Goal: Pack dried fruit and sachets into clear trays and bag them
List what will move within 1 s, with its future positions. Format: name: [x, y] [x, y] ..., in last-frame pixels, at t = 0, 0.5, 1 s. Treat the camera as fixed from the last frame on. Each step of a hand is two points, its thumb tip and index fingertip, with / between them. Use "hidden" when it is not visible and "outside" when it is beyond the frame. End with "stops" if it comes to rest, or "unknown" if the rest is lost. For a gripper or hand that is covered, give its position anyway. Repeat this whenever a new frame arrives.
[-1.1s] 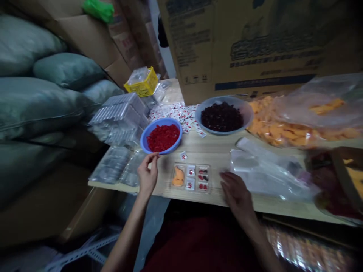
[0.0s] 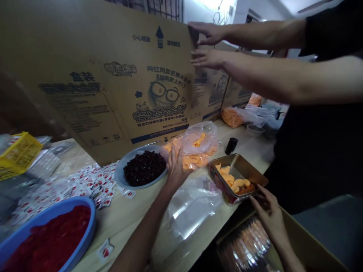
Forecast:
right hand: [253, 198]/[259, 186] [249, 173]/[252, 164] [199, 159]/[191, 152]

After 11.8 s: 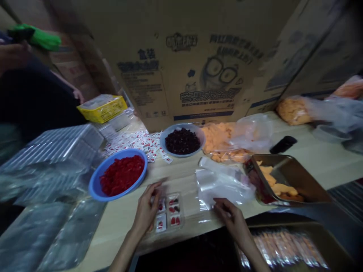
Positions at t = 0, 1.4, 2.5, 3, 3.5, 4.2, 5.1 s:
left hand: [161, 192]/[163, 184] [121, 179]/[123, 175] [242, 163]/[246, 152] [232, 174]/[237, 163] [177, 214]/[179, 200] [125, 264]/[127, 245] [144, 248]/[148, 236]
right hand: [217, 206]/[213, 202] [198, 206]/[197, 207] [302, 222]/[297, 214] [289, 227]/[287, 216] [278, 253]/[266, 241] outside/[253, 257] [223, 225]/[221, 211]

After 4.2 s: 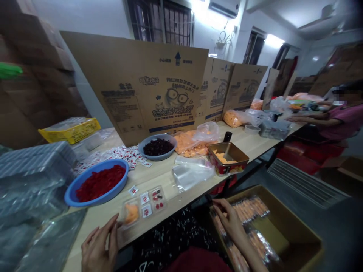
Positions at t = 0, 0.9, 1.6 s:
left hand: [116, 232]/[117, 218] [132, 223]/[134, 214] [161, 121]/[158, 111]
right hand: [216, 206]/[213, 201] [196, 196]/[193, 187] [199, 123]/[204, 115]

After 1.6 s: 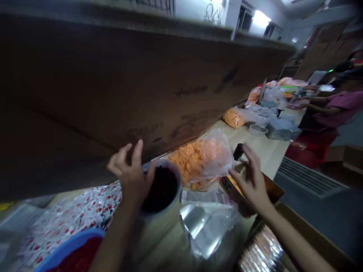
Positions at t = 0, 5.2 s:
large printed cardboard sheet: [119, 98] [147, 98]
right hand: [232, 175]/[237, 158] [250, 131]/[252, 134]

